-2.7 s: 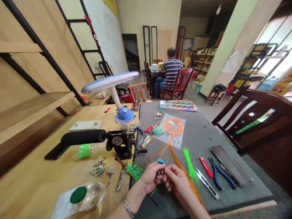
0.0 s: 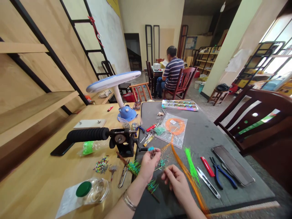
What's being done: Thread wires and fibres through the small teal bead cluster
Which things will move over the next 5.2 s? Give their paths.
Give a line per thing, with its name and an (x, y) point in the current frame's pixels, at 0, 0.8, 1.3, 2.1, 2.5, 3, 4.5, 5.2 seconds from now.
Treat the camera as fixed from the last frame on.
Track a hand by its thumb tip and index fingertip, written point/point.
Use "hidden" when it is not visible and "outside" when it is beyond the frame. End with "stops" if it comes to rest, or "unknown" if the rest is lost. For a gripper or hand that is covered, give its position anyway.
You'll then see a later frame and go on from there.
teal bead cluster: (151, 150) (157, 152) (155, 145) (155, 155) (163, 158) (166, 160) (159, 160) (157, 161)
thin green thread: (159, 169) (165, 163) (163, 159) (168, 165) (172, 164) (168, 171) (166, 168) (167, 166)
left hand: (162, 153)/(160, 152) (167, 154)/(165, 157) (165, 146)/(162, 148) (164, 157)/(164, 160) (164, 160)/(167, 160) (165, 161)/(168, 162) (167, 165)/(166, 167) (168, 165)/(167, 167)
right hand: (165, 169)/(165, 176) (166, 161)/(165, 167) (165, 163)/(163, 168) (169, 167)/(171, 173) (174, 167)/(174, 173) (170, 172)/(170, 179) (167, 169)/(166, 175) (168, 167)/(167, 173)

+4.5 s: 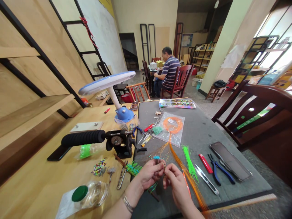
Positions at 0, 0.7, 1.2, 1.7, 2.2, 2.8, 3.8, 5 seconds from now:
teal bead cluster: (156, 159) (155, 160) (156, 161) (158, 161) (159, 162) (159, 161) (159, 164) (158, 160)
thin green thread: (164, 167) (165, 165) (166, 164) (169, 163) (170, 168) (169, 169) (168, 171) (168, 172)
left hand: (165, 163)/(164, 165) (166, 163)/(165, 165) (165, 162)/(165, 164) (167, 163)/(168, 163) (170, 168)/(169, 168) (169, 168)/(168, 167) (171, 172)/(169, 172) (167, 165)/(168, 164)
right hand: (165, 168)/(164, 174) (166, 166)/(165, 171) (168, 165)/(165, 166) (170, 162)/(171, 167) (173, 163)/(173, 168) (169, 168)/(171, 174) (169, 171)/(169, 175) (168, 165)/(170, 171)

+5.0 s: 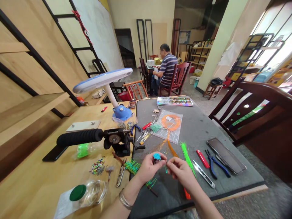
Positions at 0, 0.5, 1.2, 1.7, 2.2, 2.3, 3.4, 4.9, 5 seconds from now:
teal bead cluster: (156, 157) (163, 171) (160, 165) (160, 165) (163, 166) (164, 166) (168, 174) (159, 160) (159, 160)
orange-handled awl: (186, 192) (186, 192) (186, 192) (186, 192) (186, 192) (186, 192) (186, 192) (185, 176) (184, 182)
thin green thread: (167, 168) (172, 167) (173, 169) (174, 169) (175, 170) (175, 170) (173, 167) (168, 165) (169, 165)
left hand: (165, 162)/(166, 161) (168, 172)/(173, 171) (169, 170)/(168, 170) (172, 171)/(171, 168) (173, 172)/(173, 172) (173, 170)/(173, 172) (169, 172)/(174, 171) (167, 162)/(165, 166) (168, 162)/(166, 167)
right hand: (166, 162)/(168, 167) (173, 162)/(172, 167) (175, 167)/(176, 171) (177, 167)/(178, 172) (178, 168)/(179, 173) (179, 167)/(180, 173) (174, 165)/(173, 173) (182, 177)/(184, 181) (181, 174)/(183, 179)

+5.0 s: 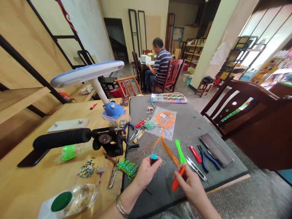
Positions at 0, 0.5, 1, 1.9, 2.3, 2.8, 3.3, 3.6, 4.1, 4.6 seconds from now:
teal bead cluster: (154, 158) (154, 158) (153, 157) (158, 161) (160, 163) (162, 164) (159, 160) (161, 161) (163, 164) (158, 159)
orange-handled awl: (178, 179) (172, 175) (167, 170) (170, 171) (171, 167) (171, 169) (172, 171) (172, 168) (170, 169) (170, 165)
left hand: (162, 160)/(160, 164) (162, 159)/(160, 164) (162, 159)/(160, 163) (165, 162)/(164, 166) (168, 165)/(165, 169) (165, 165)/(165, 168) (168, 164)/(164, 168) (164, 164)/(163, 168) (163, 165)/(163, 165) (164, 160)/(163, 164)
right hand: (175, 171)/(177, 175) (172, 167)/(173, 179) (168, 170)/(166, 171) (170, 172)/(165, 168) (172, 169)/(166, 165) (171, 170)/(166, 167) (172, 174)/(165, 169) (173, 171)/(164, 167) (169, 169)/(164, 166) (169, 166)/(166, 167)

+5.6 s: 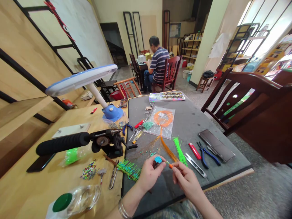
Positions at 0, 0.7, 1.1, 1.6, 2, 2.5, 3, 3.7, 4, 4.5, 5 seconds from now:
teal bead cluster: (158, 161) (171, 178) (165, 172) (162, 165) (156, 161) (154, 158) (154, 157) (155, 158) (158, 159) (162, 164) (163, 163)
orange-handled awl: (172, 167) (189, 189) (187, 184) (175, 167) (171, 181) stops
blue-handled pliers: (206, 154) (206, 154) (206, 154) (206, 154) (206, 154) (210, 153) (177, 174) (176, 175) (178, 172) (176, 169) (191, 168)
left hand: (165, 162)/(165, 162) (179, 185)/(181, 185) (173, 179)/(173, 179) (169, 169)/(169, 173) (165, 165)/(164, 168) (165, 161)/(164, 164) (165, 159)/(164, 163) (166, 161)/(165, 163) (168, 165)/(167, 164) (169, 168)/(169, 171) (171, 168)/(171, 170)
right hand: (172, 166)/(170, 170) (183, 187)/(180, 191) (181, 182)/(179, 188) (174, 172)/(171, 170) (190, 164)/(191, 157) (208, 156)/(210, 150) (178, 181)/(173, 172) (177, 181)/(172, 174) (176, 177)/(174, 177) (177, 175)/(175, 173) (189, 169)/(188, 164)

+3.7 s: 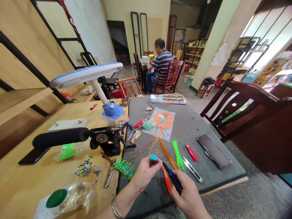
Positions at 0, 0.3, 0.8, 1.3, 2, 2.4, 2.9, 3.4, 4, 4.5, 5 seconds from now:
teal bead cluster: (153, 159) (157, 160) (160, 166) (161, 164) (161, 169) (157, 166) (158, 167) (158, 166) (156, 162) (156, 161) (159, 165)
blue-handled pliers: (173, 178) (176, 175) (175, 172) (189, 172) (209, 167) stops
silver thread snips: (193, 170) (193, 170) (193, 170) (193, 170) (189, 164) (185, 177) (169, 176) (172, 175) (192, 170) stops
red lighter: (192, 153) (192, 153) (192, 153) (192, 153) (192, 153) (192, 153) (192, 153) (192, 153) (192, 152) (185, 151) (171, 166)
thin green thread: hidden hidden hidden hidden hidden hidden hidden (169, 170) (166, 165) (166, 163) hidden
left hand: (164, 163)/(163, 165) (166, 167)/(165, 166) (167, 171)/(167, 173) (169, 170)/(168, 172) (168, 172)/(165, 177) (167, 170)/(165, 171) (167, 172)/(164, 172) (168, 171)/(165, 174) (165, 166)/(163, 170) (164, 163)/(163, 168) (166, 167)/(166, 171)
right hand: (174, 184)/(169, 176) (173, 180)/(171, 180) (175, 178)/(172, 176) (186, 172)/(186, 167) (191, 168)/(191, 170) (181, 174)/(182, 174) (167, 177)/(165, 179) (172, 174)/(171, 182) (191, 162)/(190, 160) (183, 151)/(179, 155) (171, 159)/(170, 173)

